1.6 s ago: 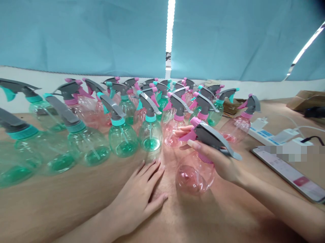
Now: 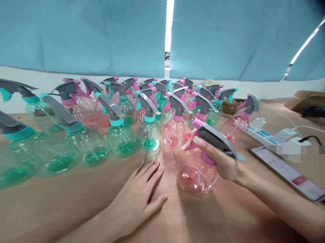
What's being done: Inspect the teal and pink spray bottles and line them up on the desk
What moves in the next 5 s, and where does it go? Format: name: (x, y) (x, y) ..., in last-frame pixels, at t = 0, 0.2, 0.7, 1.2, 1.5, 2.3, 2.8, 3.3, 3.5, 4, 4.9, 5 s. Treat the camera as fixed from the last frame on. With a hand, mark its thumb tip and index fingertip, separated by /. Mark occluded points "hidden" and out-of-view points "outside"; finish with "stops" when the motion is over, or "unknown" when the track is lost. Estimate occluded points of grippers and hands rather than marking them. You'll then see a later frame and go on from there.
right hand: (194, 141)/(191, 152) (193, 142)/(188, 151) (191, 143)/(185, 144) (188, 144)/(182, 139) (187, 144)/(180, 137) (187, 146)/(195, 148) (192, 141)/(193, 149) (191, 142)/(193, 148) (190, 141)/(192, 147) (191, 142)/(192, 148) (190, 143)/(187, 142) (193, 142)/(186, 137)

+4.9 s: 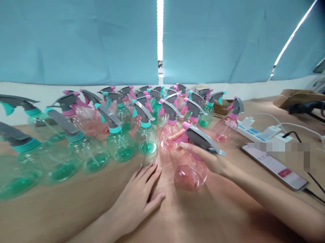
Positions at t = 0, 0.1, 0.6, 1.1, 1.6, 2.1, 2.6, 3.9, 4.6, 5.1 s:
pink spray bottle with grey trigger head: (193, 163) (194, 164) (196, 165) (200, 164) (229, 142) (215, 126) (209, 122) stops
pink spray bottle with grey trigger head: (229, 124) (229, 124) (229, 124) (229, 124) (229, 124) (229, 124) (229, 124) (246, 119) (194, 169) (187, 180)
left hand: (163, 193)/(162, 171) (163, 193)/(162, 172) (162, 191)/(162, 172) (164, 186)/(166, 174) (187, 182)/(192, 175) (195, 175)/(201, 168) (195, 172)/(200, 165) (199, 171)/(204, 166) (198, 191)/(186, 153) (196, 213)/(186, 166)
right hand: (181, 145)/(179, 144) (183, 145)/(177, 140) (196, 151)/(181, 131) (194, 165)/(197, 158) (224, 139)/(228, 140) (208, 122)/(222, 127) (203, 118)/(209, 119) (251, 109)/(247, 110) (211, 168)/(206, 167) (185, 184)/(172, 155)

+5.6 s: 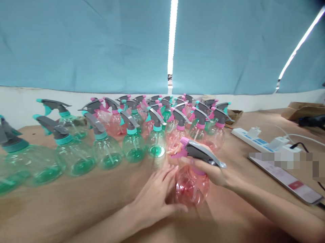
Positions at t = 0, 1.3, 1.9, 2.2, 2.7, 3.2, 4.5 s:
pink spray bottle with grey trigger head: (193, 177) (196, 163) (196, 161) (196, 163) (196, 163) (195, 164) hidden
left hand: (188, 211)/(182, 171) (171, 193)/(171, 174) stops
right hand: (182, 161)/(192, 163) (190, 145)/(197, 154) (187, 147)/(180, 146) (186, 147)/(178, 142) (188, 147)/(178, 140) (188, 147)/(180, 146) unknown

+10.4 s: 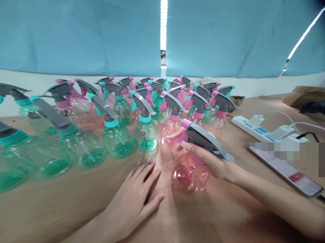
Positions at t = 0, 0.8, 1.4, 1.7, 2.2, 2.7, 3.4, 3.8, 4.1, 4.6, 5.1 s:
pink spray bottle with grey trigger head: (193, 164) (194, 164) (194, 165) (194, 165) (193, 164) (193, 164) (195, 163) (247, 153) (255, 130) (236, 118) (235, 120)
left hand: (161, 193)/(161, 171) (161, 193)/(162, 171) (161, 192)/(162, 171) (160, 192)/(162, 171) (160, 192)/(161, 171) (160, 191)/(162, 172) (160, 189)/(161, 171) (167, 187)/(167, 171) (196, 182)/(195, 166) (215, 168)/(213, 154) (216, 167)/(214, 153)
right hand: (184, 147)/(186, 151) (183, 146)/(187, 153) (182, 146)/(187, 151) (181, 145)/(194, 151) (181, 146)/(189, 150) (181, 155)/(173, 137) (194, 179)/(197, 162) (254, 164)/(253, 152) (260, 134)/(263, 131) (239, 118)/(240, 115) unknown

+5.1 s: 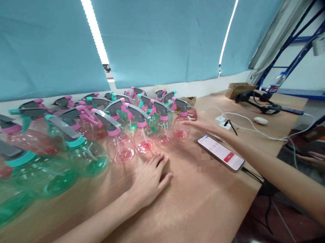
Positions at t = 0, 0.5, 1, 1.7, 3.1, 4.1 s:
teal spray bottle with grey trigger head: hidden hidden hidden hidden outside (62, 222)
left hand: (169, 174)/(169, 160) (145, 193)/(147, 176) outside unknown

